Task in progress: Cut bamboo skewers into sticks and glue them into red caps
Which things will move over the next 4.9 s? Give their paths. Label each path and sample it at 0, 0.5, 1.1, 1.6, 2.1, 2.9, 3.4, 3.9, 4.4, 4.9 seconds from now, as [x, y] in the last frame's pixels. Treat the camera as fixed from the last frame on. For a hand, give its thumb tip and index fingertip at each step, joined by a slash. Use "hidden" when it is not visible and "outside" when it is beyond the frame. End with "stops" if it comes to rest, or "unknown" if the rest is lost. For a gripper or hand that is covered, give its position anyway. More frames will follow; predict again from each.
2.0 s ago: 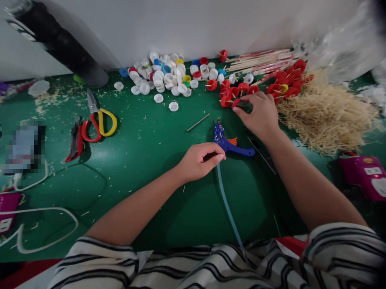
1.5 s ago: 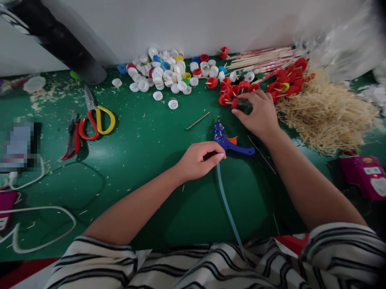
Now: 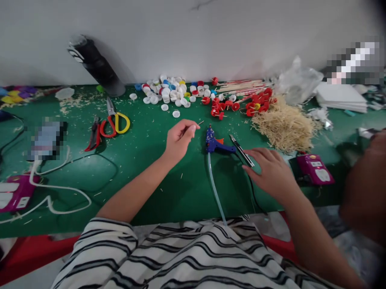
black and silver craft knife: [242, 152] [242, 152] [242, 152] [242, 152] [254, 144] [257, 141] [255, 143] [245, 146] [240, 146] [247, 141]
bamboo skewer: hidden hidden hidden hidden hidden hidden [248, 64] [228, 83] [218, 94] [204, 101]
left hand: [197, 125]/[198, 130] [177, 125]/[180, 123] [184, 136]/[186, 136] [186, 138]/[187, 139] [216, 108]/[215, 108] [227, 86]/[226, 86] [234, 71]/[231, 74] [214, 105]/[215, 114] [206, 115]/[210, 121] [204, 124]/[206, 120]
right hand: [245, 164]/[242, 152] [258, 168]/[251, 161] [233, 161]/[230, 149] [240, 149]/[235, 141] [246, 151]/[239, 144] [246, 151]/[239, 146] [245, 149]/[239, 145] [240, 145]/[237, 144] [240, 144]/[237, 143] [246, 141]/[243, 136]

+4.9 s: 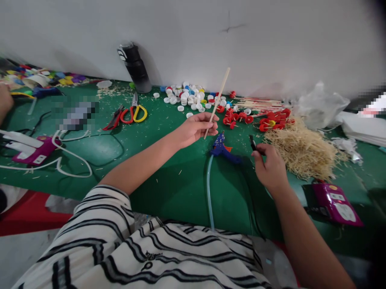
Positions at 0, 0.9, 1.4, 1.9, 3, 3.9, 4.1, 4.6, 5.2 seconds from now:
black and silver craft knife: [254, 147] [211, 155] [203, 142] [203, 144] [204, 154] [199, 145] [198, 157] [201, 143] [203, 151]
bamboo skewer: [217, 103] [192, 134] stops
left hand: [213, 125]/[216, 121] [199, 95]/[196, 118] [204, 99]/[191, 112] [204, 98]/[192, 114] [197, 96]/[187, 111] [203, 95]/[192, 115] [203, 96]/[191, 114] [201, 97]/[191, 114] [195, 98]/[185, 110]
right hand: [255, 153]/[252, 148] [210, 156]/[215, 158] [202, 144]/[209, 146] [201, 148]/[208, 150] [205, 157]/[211, 160] [199, 147]/[205, 150] [199, 156]/[205, 159] [202, 147]/[209, 150] [205, 155]/[210, 157]

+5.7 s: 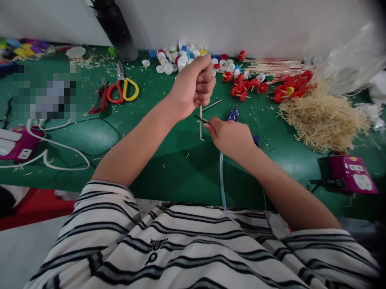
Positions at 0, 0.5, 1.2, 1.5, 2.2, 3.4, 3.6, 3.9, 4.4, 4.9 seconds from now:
blue hot glue gun: [234, 117] [234, 117] [234, 117] [234, 117] [234, 117] [262, 134] [263, 134] [268, 133] [277, 142] [279, 145]
black and silver craft knife: [204, 120] [206, 128] [212, 135] [205, 119] [206, 134] [279, 134] [283, 134] [289, 134] [301, 142] [297, 142]
left hand: [210, 51]/[197, 77] [206, 53]/[193, 76] [201, 55]/[188, 76] [210, 49]/[193, 77] [203, 53]/[193, 77] [206, 52]/[192, 77] [206, 54]/[194, 78] [211, 46]/[193, 79] [212, 55]/[199, 79] [224, 54]/[205, 82]
right hand: [208, 124]/[213, 128] [211, 133]/[216, 135] [217, 137]/[222, 141] [208, 124]/[214, 126] [211, 138]/[216, 141] [272, 137]/[274, 130] [276, 139]/[274, 129] [281, 138]/[280, 129] [292, 147]/[290, 137] [283, 144]/[277, 134]

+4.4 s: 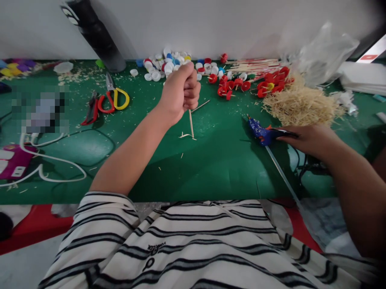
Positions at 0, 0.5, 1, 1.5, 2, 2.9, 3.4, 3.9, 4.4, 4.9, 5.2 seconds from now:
black and silver craft knife: [286, 132] [280, 132] [211, 131] [205, 140] [210, 138] [204, 128] [205, 140] [210, 140] [202, 128] [202, 130] [204, 133]
bamboo skewer: [191, 116] [193, 118] [202, 119] [203, 121] [199, 119] stops
left hand: [192, 62]/[182, 84] [202, 61]/[189, 87] [214, 52]/[201, 95] [213, 69]/[202, 95] [202, 50]/[190, 93] [211, 53]/[193, 90] [208, 53]/[190, 90] [205, 53]/[190, 89] [210, 54]/[196, 88] [210, 50]/[196, 90] [204, 52]/[194, 89]
right hand: [279, 138]/[276, 129] [268, 136]/[263, 127] [222, 134]/[209, 128] [218, 141]/[205, 139] [222, 137]/[210, 136] [214, 133]/[204, 127] [216, 142]/[203, 138] [220, 140]/[208, 137] [214, 132]/[203, 128] [214, 134]/[203, 130] [215, 137]/[204, 132]

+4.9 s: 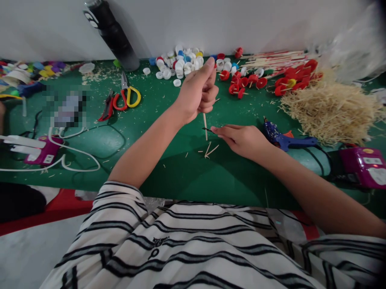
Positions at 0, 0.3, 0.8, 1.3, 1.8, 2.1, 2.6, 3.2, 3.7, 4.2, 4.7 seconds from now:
black and silver craft knife: [210, 130] [211, 133] [212, 134] [210, 133] [209, 131] [211, 134] [214, 141] [208, 131] [210, 134] [213, 140] [244, 147]
left hand: [219, 45]/[203, 89] [213, 48]/[201, 88] [215, 51]/[201, 88] [213, 48]/[200, 87] [214, 46]/[202, 87] [214, 47]/[203, 86] [203, 48]/[198, 87] [213, 51]/[201, 87] [217, 54]/[201, 89] [219, 59]/[200, 87] [213, 61]/[202, 89]
right hand: [221, 135]/[211, 130] [223, 137]/[211, 132] [224, 140]/[212, 135] [224, 137]/[212, 133] [220, 136]/[211, 131] [222, 139]/[211, 133] [225, 145]/[213, 140] [223, 136]/[210, 131] [222, 139]/[212, 134] [224, 143]/[214, 139] [232, 152]/[228, 147]

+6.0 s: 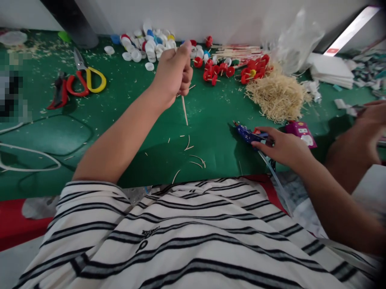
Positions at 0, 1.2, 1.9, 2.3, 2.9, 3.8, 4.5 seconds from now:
blue hot glue gun: [253, 138] [253, 120] stops
black and silver craft knife: [262, 138] [195, 146] [199, 113] [191, 112] [194, 114] [187, 113] [190, 115]
left hand: [193, 37]/[179, 68] [194, 31]/[178, 67] [194, 29]/[180, 68] [197, 34]/[183, 67] [190, 33]/[181, 68] [185, 38]/[176, 69] [181, 43]/[174, 69]
right hand: [252, 141]/[258, 128] [201, 143]/[188, 136] [201, 118]/[196, 112] [200, 112]/[194, 114] [201, 116]/[196, 119] [195, 115]/[193, 117] [197, 117]/[194, 117]

